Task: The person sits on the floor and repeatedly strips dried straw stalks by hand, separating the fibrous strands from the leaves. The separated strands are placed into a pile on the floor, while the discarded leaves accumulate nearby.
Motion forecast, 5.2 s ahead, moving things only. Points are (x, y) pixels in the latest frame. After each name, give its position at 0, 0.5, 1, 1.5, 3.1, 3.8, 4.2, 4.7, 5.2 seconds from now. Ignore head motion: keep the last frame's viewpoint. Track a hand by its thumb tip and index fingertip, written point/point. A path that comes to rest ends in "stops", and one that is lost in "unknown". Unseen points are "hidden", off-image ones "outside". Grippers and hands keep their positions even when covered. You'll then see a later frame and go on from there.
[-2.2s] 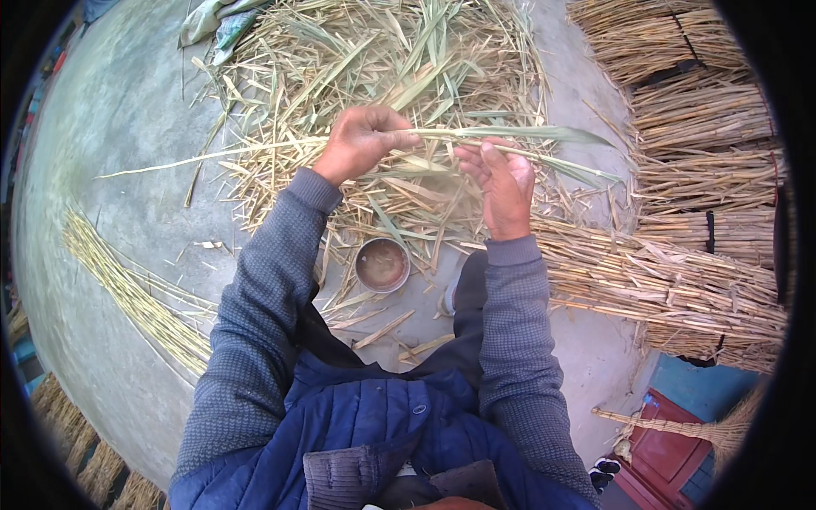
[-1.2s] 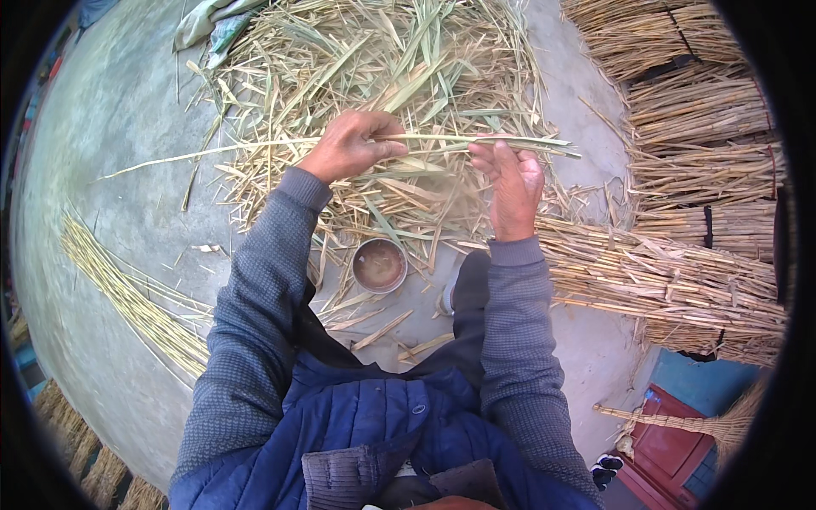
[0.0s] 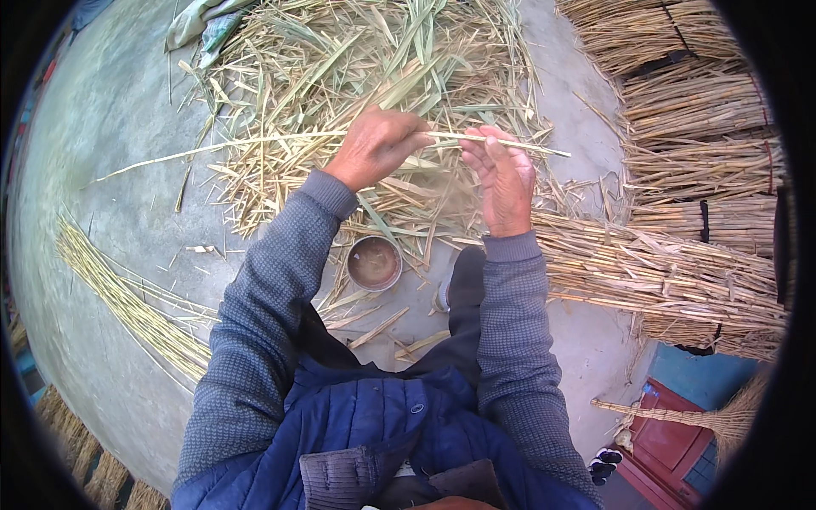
long straw stalk: (331, 134) (331, 138) (302, 143) (176, 211) hidden hidden hidden hidden hidden
long straw stalk: hidden hidden hidden hidden hidden (622, 228) (614, 218) (597, 208) (553, 185)
left hand: (429, 143)/(421, 137) (427, 145)/(418, 137) (395, 153)/(378, 148) (253, 207)/(240, 204) (360, 261)/(360, 257) (408, 246)/(399, 238) (468, 192)/(466, 170) (435, 184)/(431, 183) (365, 123)/(355, 112)
right hand: (491, 139)/(483, 128) (490, 133)/(479, 142) (523, 124)/(517, 130) (480, 128)/(494, 115) (600, 242)/(599, 246) (603, 216)/(602, 221) (519, 186)/(512, 183) (545, 192)/(537, 185) (483, 165)/(480, 162)

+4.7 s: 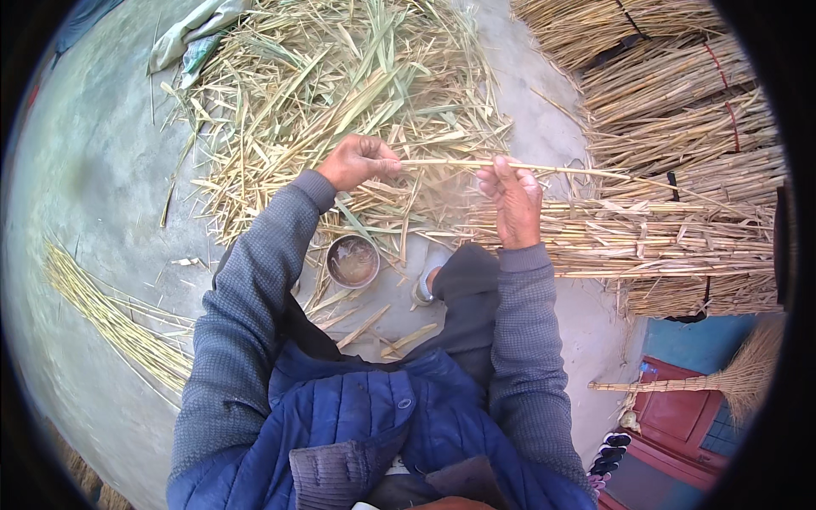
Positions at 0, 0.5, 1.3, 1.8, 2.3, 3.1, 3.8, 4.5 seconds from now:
long straw stalk: (548, 168) (504, 154) (477, 127) (467, 129) (463, 132) (408, 129) (405, 130) (375, 136)
left hand: (399, 167)/(396, 168) (335, 120)/(326, 112) (324, 140)/(322, 118) (317, 99)/(316, 102) (355, 139)/(348, 134) (362, 134)/(352, 130) (361, 134)/(357, 134) (312, 131)/(304, 137)
right hand: (496, 159)/(491, 157) (439, 144)/(438, 144) (444, 122)/(442, 120) (429, 121)/(428, 123) (395, 124)/(393, 127) (426, 127)/(422, 132) (427, 128)/(423, 120) (426, 129)/(422, 122)

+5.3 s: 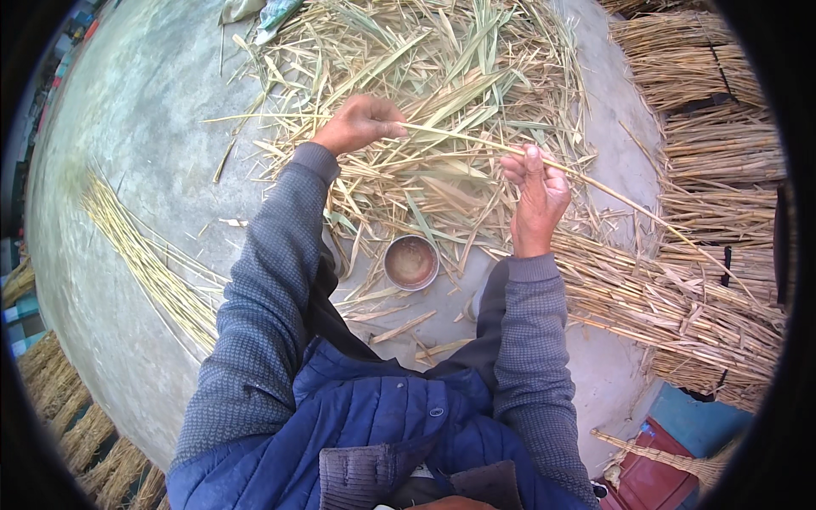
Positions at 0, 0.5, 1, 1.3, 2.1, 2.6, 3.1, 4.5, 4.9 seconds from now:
long straw stalk: (472, 139) (523, 160) (503, 154) (488, 148) (480, 142) (462, 141) (458, 145) (460, 136) (455, 134)
left hand: (404, 132)/(400, 126) (418, 117)/(410, 104) (382, 140)/(380, 128) (450, 151)/(448, 136) (387, 137)/(378, 133) (444, 149)/(438, 139) (394, 100)/(379, 84) (431, 123)/(423, 101) (422, 139)/(409, 129)
right hand: (533, 149)/(526, 145) (504, 149)/(496, 143) (548, 156)/(541, 154) (525, 149)/(517, 147) (521, 148)/(515, 145) (500, 143)/(492, 138) (506, 147)/(501, 145) (514, 141)/(510, 141) (532, 141)/(525, 141)

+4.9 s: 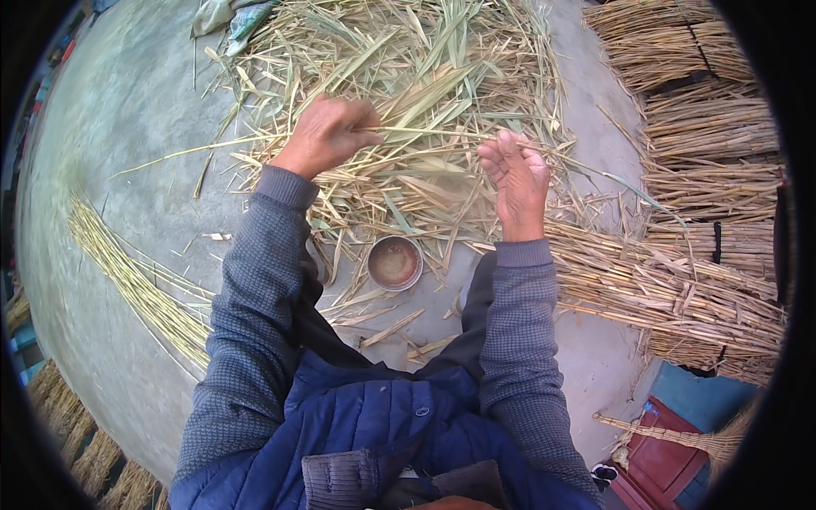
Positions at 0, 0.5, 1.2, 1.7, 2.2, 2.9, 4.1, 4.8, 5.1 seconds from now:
long straw stalk: (423, 131) (421, 138) (412, 150) (419, 148) (424, 152) (421, 128) (401, 146) (392, 150) (391, 153)
left hand: (391, 139)/(377, 130) (383, 86)/(377, 82) (391, 158)/(383, 148) (429, 152)/(425, 149) (383, 101)/(378, 102) (415, 134)/(406, 130) (435, 148)/(422, 139) (443, 136)/(438, 137) (405, 117)/(389, 104)
right hand: (503, 132)/(497, 133) (490, 134)/(487, 134) (502, 133)/(497, 139) (480, 138)/(477, 139) (488, 145)/(489, 145) (495, 138)/(495, 127) (479, 135)/(476, 134) (491, 140)/(486, 137) (495, 143)/(492, 138)

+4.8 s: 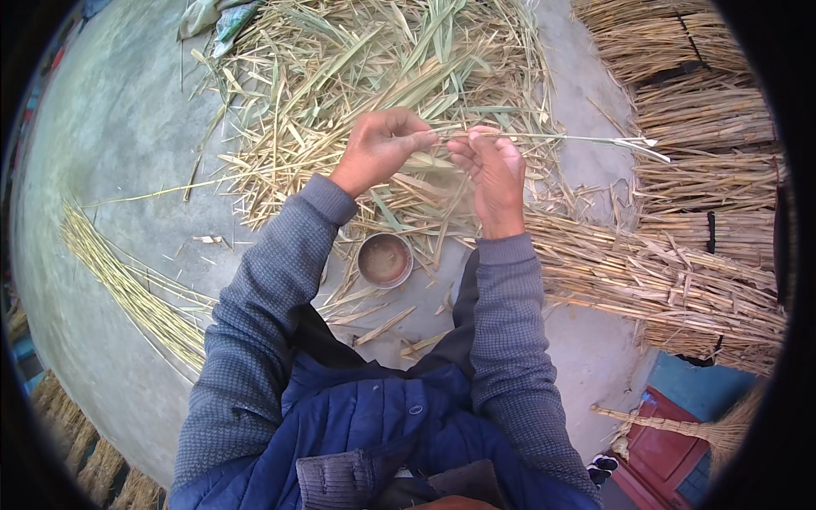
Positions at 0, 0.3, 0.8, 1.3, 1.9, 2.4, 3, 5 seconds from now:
long straw stalk: (376, 147) (376, 150) (381, 143) (373, 144) (370, 149) (353, 153) (303, 160) hidden
left hand: (428, 131)/(423, 133) (389, 113)/(373, 100) (412, 145)/(402, 138) (397, 145)/(387, 140) (394, 153)/(383, 147) (384, 153)/(374, 145) (356, 112)/(353, 105) (402, 234)/(396, 219)
right hand: (476, 134)/(472, 131) (481, 136)/(478, 132) (482, 127)/(478, 125) (534, 126)/(530, 136) (487, 138)/(494, 133) (506, 133)/(513, 128) (467, 130)/(467, 127) (615, 233)/(611, 236)

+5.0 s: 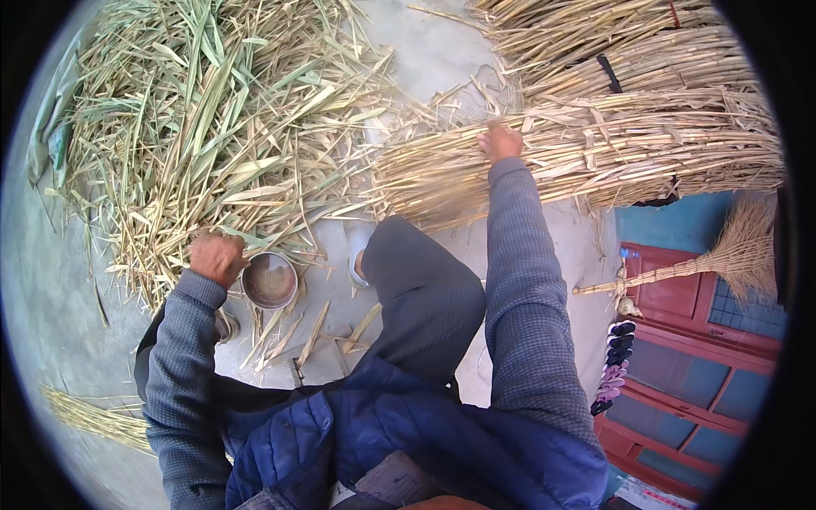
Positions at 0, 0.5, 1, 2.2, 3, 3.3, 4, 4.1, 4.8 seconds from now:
long straw stalk: hidden (531, 132) (450, 101) (220, 117) (258, 110) (286, 109) (302, 47) (302, 44) (222, 116)
left hand: (249, 259)/(235, 249) (250, 262)/(236, 249) (225, 241)/(211, 230) (137, 213)/(129, 210) (189, 172)/(194, 168) (131, 155)/(135, 160) (154, 168)/(146, 170) (146, 169)/(138, 173) (172, 202)/(159, 181)
right hand: (491, 123)/(489, 128) (497, 123)/(499, 128) (442, 96)/(437, 98) (263, 58)/(275, 72) (260, 88)/(264, 87) (279, 93)/(287, 98) (268, 179)/(286, 175) (282, 194)/(291, 178) (220, 97)/(228, 97)

